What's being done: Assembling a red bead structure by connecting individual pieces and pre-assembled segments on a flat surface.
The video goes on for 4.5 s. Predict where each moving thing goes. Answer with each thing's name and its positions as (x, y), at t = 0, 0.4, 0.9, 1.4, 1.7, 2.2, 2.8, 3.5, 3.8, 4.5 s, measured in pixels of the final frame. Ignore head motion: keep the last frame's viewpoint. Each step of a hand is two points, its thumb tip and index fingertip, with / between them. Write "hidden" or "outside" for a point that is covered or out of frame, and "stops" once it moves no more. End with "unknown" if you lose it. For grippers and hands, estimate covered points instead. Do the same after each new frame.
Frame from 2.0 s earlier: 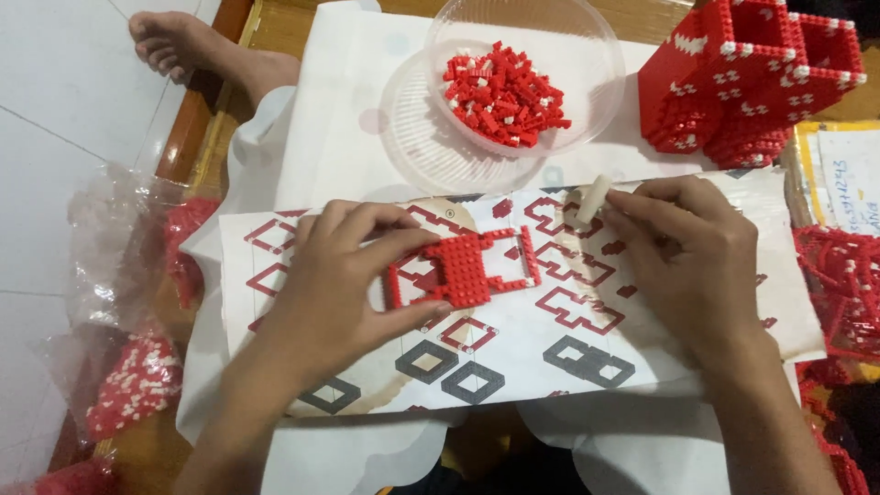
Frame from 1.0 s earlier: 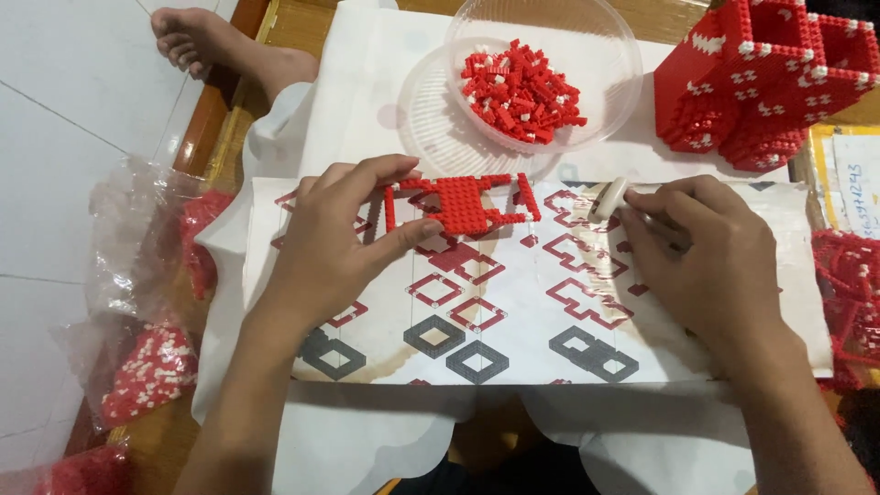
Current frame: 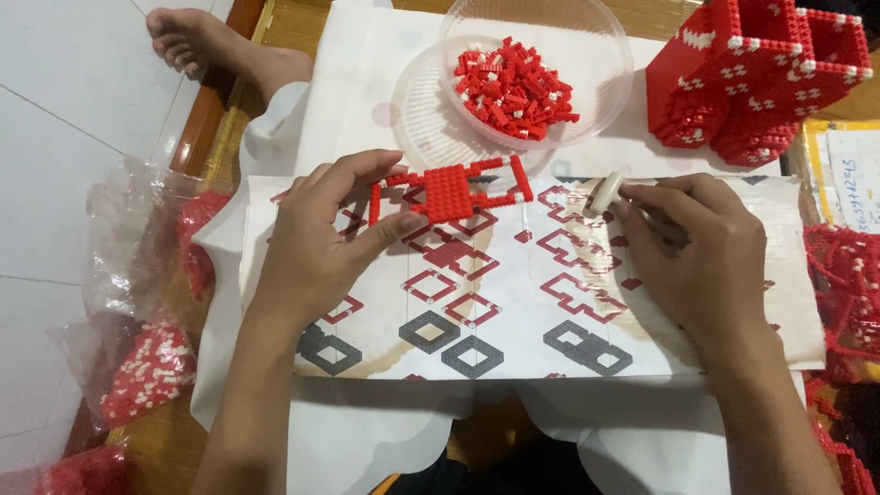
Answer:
flat red brick frame segment: (447, 194) (446, 192) (455, 213) (462, 222) (462, 215) (467, 220) (466, 224) (460, 211) stops
left hand: (415, 216)/(397, 162) (411, 215)/(397, 163) (437, 245)/(420, 166) (441, 251)/(423, 170) (435, 245)/(417, 165) (442, 249)/(426, 172) (446, 255)/(425, 163) (439, 239)/(413, 159) stops

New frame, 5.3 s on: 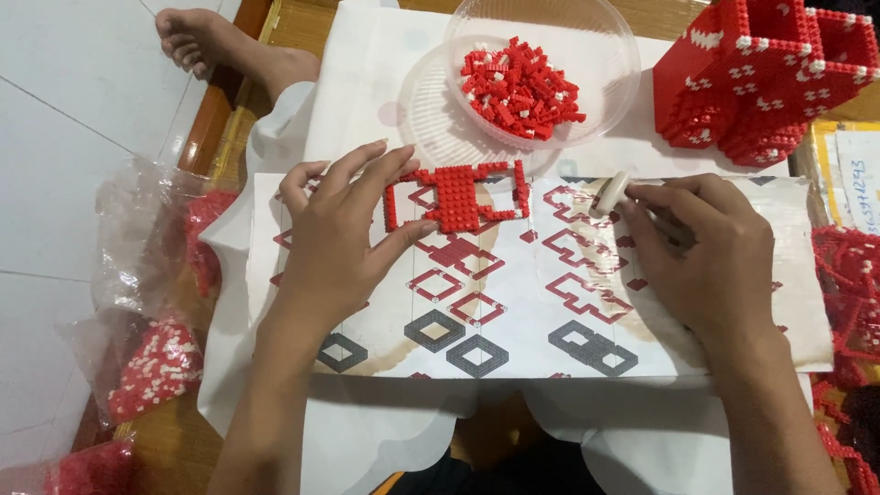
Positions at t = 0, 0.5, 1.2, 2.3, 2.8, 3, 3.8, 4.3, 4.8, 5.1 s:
flat red brick frame segment: (455, 198) (453, 195) (455, 195) (454, 194) (454, 193) (455, 194) (455, 193) (454, 192) (453, 191) (438, 178)
left hand: (435, 221)/(411, 154) (433, 219)/(409, 153) (433, 218)/(410, 154) (433, 218)/(410, 156) (430, 216)/(410, 155) (432, 216)/(411, 155) (430, 217)/(411, 155) (430, 216)/(411, 156) (429, 215)/(409, 152) (411, 200)/(389, 142)

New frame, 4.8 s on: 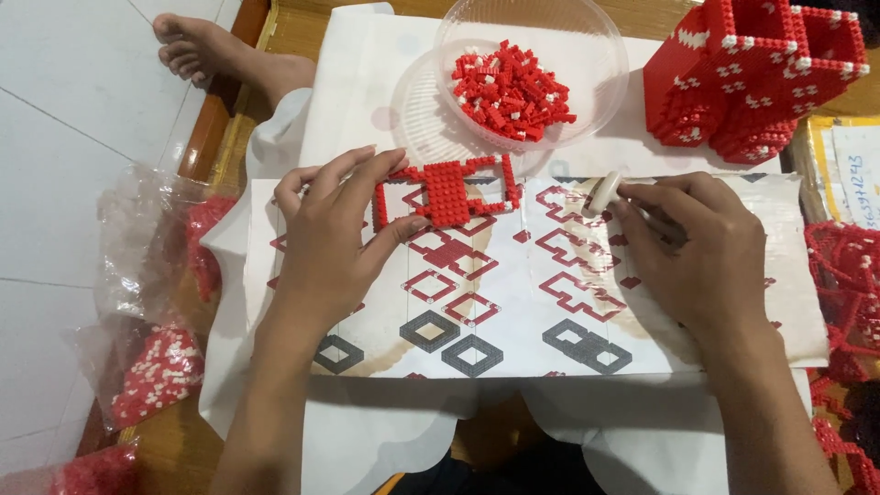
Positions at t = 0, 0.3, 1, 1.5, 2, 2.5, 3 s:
flat red brick frame segment: (445, 193) (430, 180) (373, 154) (355, 156) (369, 166) (397, 180) (416, 191)
left hand: (422, 217)/(401, 155) (403, 202)/(381, 145) (298, 156)/(300, 125) (262, 152)/(281, 127) (286, 163)/(296, 135) (342, 193)/(310, 142) (374, 218)/(336, 154)

